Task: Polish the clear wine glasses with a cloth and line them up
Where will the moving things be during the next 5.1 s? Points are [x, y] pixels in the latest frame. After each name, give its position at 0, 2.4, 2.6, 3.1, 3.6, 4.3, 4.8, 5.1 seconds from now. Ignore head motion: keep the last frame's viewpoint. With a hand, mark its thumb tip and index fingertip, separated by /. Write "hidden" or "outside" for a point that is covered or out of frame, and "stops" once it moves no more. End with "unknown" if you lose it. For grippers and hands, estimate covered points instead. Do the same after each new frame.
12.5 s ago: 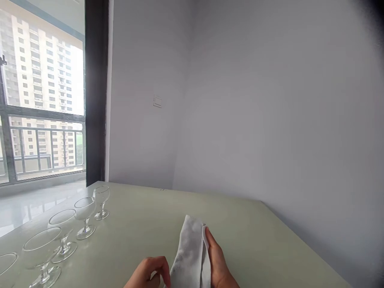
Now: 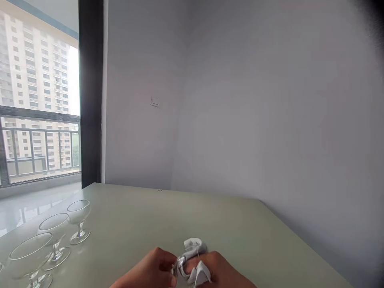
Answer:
white polishing cloth: [196, 261] hidden [173, 270] [182, 266] [181, 272] [189, 277] [169, 274] [159, 273]
clear wine glass: [187, 263] [189, 244] [185, 238] [179, 237] [168, 239] [165, 237] [147, 227] [150, 226]
left hand: [182, 282]/[174, 285] [177, 250]/[187, 269] [167, 241]/[183, 245] [177, 246]/[179, 241] [173, 239]/[174, 243] [173, 240]/[172, 262] [163, 231]/[166, 237] [165, 234]/[164, 234]

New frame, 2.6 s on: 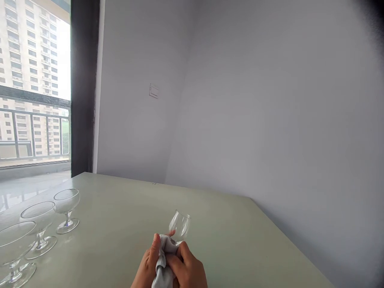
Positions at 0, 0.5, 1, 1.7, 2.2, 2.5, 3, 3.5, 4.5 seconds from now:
white polishing cloth: [164, 261] [173, 258] [172, 263] [180, 269] [160, 265] [150, 264] stops
clear wine glass: [178, 230] [171, 230] [160, 231] [158, 229] [140, 219] [142, 218] [200, 223] [218, 205] [214, 205]
left hand: [160, 233]/[175, 237] [169, 238]/[171, 233] [165, 231]/[166, 235] [165, 233]/[164, 253] [156, 224]/[159, 229] [157, 226]/[156, 226] [172, 254]/[171, 237] [171, 261]/[174, 246] [87, 207]/[49, 220]
right hand: [168, 263]/[169, 270] [164, 259]/[162, 263] [172, 256]/[171, 258] [175, 250]/[172, 256] unknown

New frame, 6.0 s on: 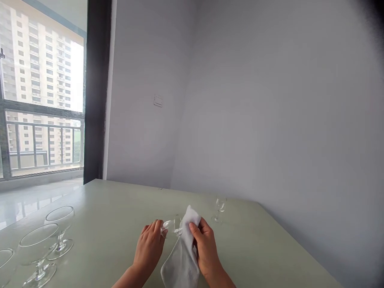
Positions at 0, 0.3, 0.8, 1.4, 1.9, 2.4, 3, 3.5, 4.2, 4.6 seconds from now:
white polishing cloth: [184, 254] [169, 254] [178, 247] [184, 252] [181, 251] [195, 239] [179, 218] [195, 232] [181, 242] [181, 253]
clear wine glass: [170, 227] [170, 235] [175, 235] [179, 243] [177, 240] [182, 242] [179, 232] [189, 235] [179, 223] [170, 232]
left hand: [163, 229]/[164, 233] [159, 237]/[164, 241] [168, 242]/[169, 245] [174, 247]/[169, 256] [173, 247]/[169, 253] [179, 245]/[181, 259] [182, 238]/[182, 247] [182, 241]/[186, 258] [174, 230]/[167, 221] [177, 240]/[183, 231]
right hand: [190, 223]/[190, 227] [173, 263]/[164, 249] [181, 253]/[176, 246] [185, 258]/[180, 249] [183, 262]/[177, 250] [197, 244]/[194, 239] [177, 242]/[173, 226] [202, 215]/[183, 224] [182, 233]/[176, 233] [182, 231]/[179, 258]

